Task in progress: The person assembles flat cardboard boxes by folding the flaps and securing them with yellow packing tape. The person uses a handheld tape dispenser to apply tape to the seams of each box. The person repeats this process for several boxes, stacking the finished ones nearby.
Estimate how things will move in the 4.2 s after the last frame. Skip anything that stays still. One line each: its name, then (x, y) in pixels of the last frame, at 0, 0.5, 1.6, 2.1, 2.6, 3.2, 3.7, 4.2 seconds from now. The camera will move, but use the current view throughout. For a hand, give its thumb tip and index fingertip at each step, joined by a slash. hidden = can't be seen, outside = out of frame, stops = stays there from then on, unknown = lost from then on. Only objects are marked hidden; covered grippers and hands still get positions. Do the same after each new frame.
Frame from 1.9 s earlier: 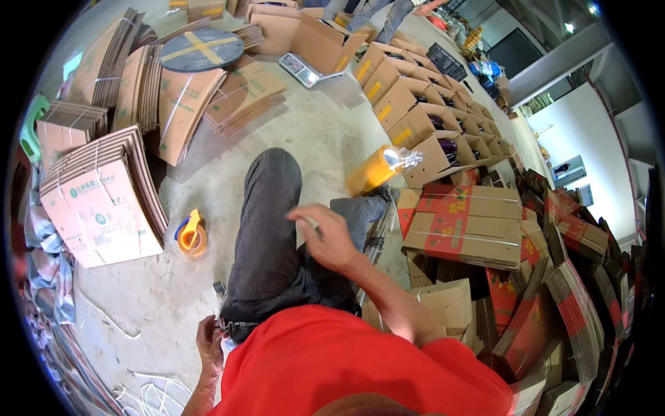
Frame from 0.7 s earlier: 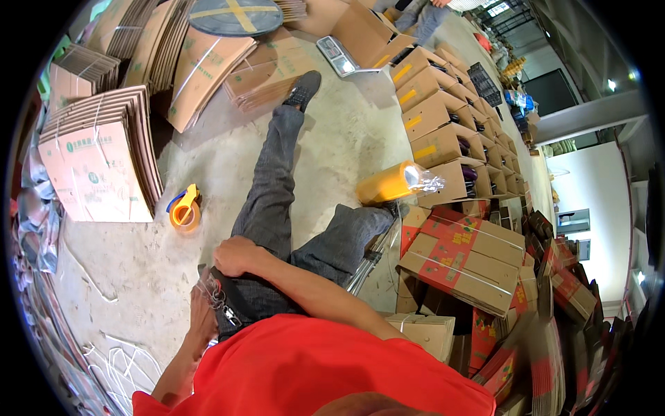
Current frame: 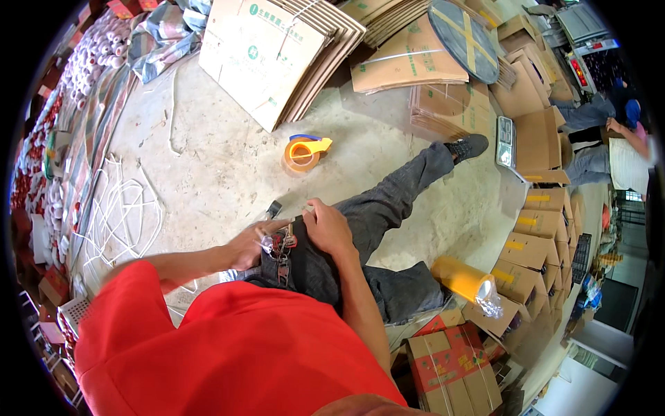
brown cardboard box with green print: (258, 57) (251, 51) (207, 82) (178, 25) (544, 179) (433, 203) (437, 210) (440, 207)
left hand: (272, 255)/(284, 244) (316, 57)/(312, 29) (208, 92)/(179, 87) (161, 109)/(147, 96) (486, 106)/(493, 88) (439, 127)/(438, 133) (426, 116)/(420, 116) (415, 109)/(408, 120)
right hand: (306, 212)/(311, 206) (316, 206)/(319, 195) (313, 193)/(318, 184) (323, 192)/(326, 182) (536, 239)/(582, 259) (463, 241)/(470, 252) (458, 235)/(469, 236) (465, 246)/(464, 253)

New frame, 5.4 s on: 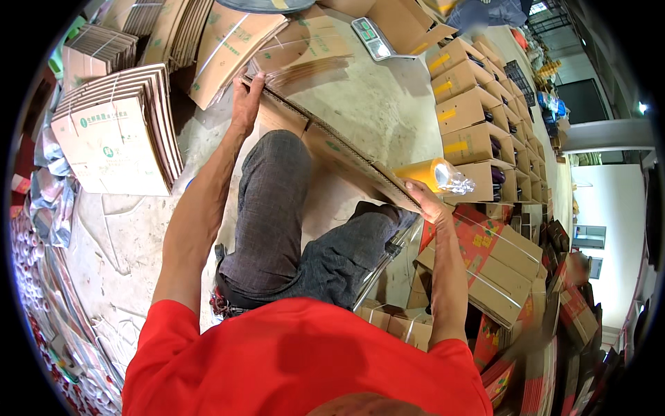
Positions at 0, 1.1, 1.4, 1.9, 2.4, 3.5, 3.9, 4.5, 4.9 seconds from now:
brown cardboard box with green print: (335, 151) (336, 144) (322, 134) (360, 125) (345, 124) (336, 119) stops
left hand: (263, 73)/(246, 68) (263, 87)/(242, 81) (250, 94)/(227, 77) (293, 91)/(289, 89) (311, 96)/(307, 88) (307, 110)/(302, 80) (287, 114)/(281, 87) stops
right hand: (405, 181)/(397, 182) (408, 179)/(411, 177) (393, 165)/(397, 159) (418, 154)/(423, 162) (377, 139)/(396, 129) (374, 155)/(377, 153) (367, 152)/(370, 150) (386, 129)/(389, 136) (404, 154)/(400, 157)

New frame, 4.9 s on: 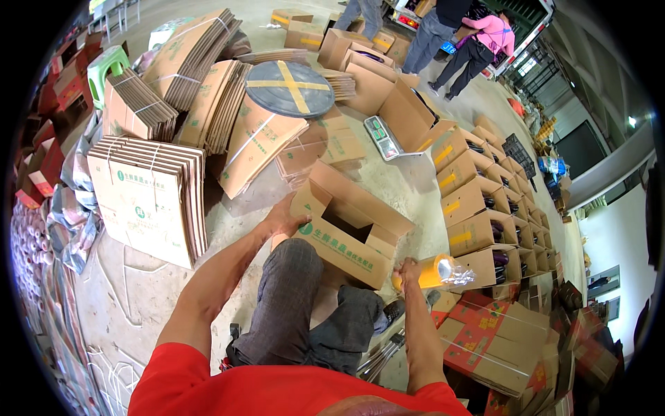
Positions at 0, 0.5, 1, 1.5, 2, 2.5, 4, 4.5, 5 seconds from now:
brown cardboard box with green print: (346, 226) (345, 223) (345, 226) (336, 238) (334, 238) (333, 235) (335, 233) (335, 236) (327, 224)
orange and blue tape dispenser: (232, 280) (232, 280) (232, 280) (232, 280) (232, 280) hidden (232, 268) (230, 272) (261, 215)
left hand: (308, 219)/(300, 190) (308, 220)/(299, 193) (378, 197)/(367, 191) (355, 234)/(360, 213) (351, 234)/(362, 216) (350, 232)/(363, 217) (230, 272)/(224, 259) (225, 269)/(224, 258) (260, 222)/(251, 205)
right hand: (410, 253)/(407, 255) (377, 252)/(376, 252) (376, 254)/(380, 251) (375, 254)/(383, 250) (382, 255)/(384, 252) (387, 252)/(376, 251) (397, 247)/(387, 249) (395, 248)/(385, 250) (381, 235)/(370, 240)

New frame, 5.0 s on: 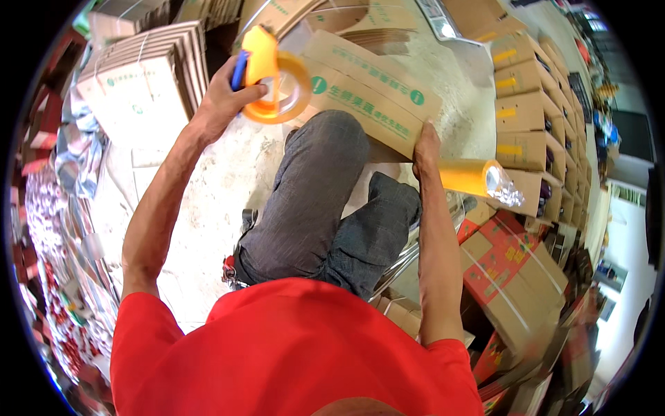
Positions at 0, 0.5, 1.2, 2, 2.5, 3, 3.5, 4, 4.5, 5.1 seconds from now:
brown cardboard box with green print: (364, 96) (351, 101) stops
orange and blue tape dispenser: (268, 78) (420, 94) (431, 98) (428, 99) (431, 100) (443, 110) (424, 105) (426, 102) (426, 105) (420, 108)
left hand: (268, 87)/(258, 68) (402, 113)/(408, 80) (410, 115)/(413, 81) (408, 113)/(413, 83) (411, 112)/(414, 82) (415, 118)/(458, 100) (392, 104)/(431, 100) (401, 105)/(431, 99) (404, 110)/(428, 104) (395, 108)/(425, 105)
right hand: (429, 120)/(414, 122) (423, 120)/(412, 121) (448, 107)/(420, 114) (444, 106)/(423, 112) (442, 107)/(427, 116) (448, 115)/(437, 121) (473, 163)/(467, 164) (469, 160)/(462, 161) (431, 153)/(424, 153) (388, 136)/(384, 138)

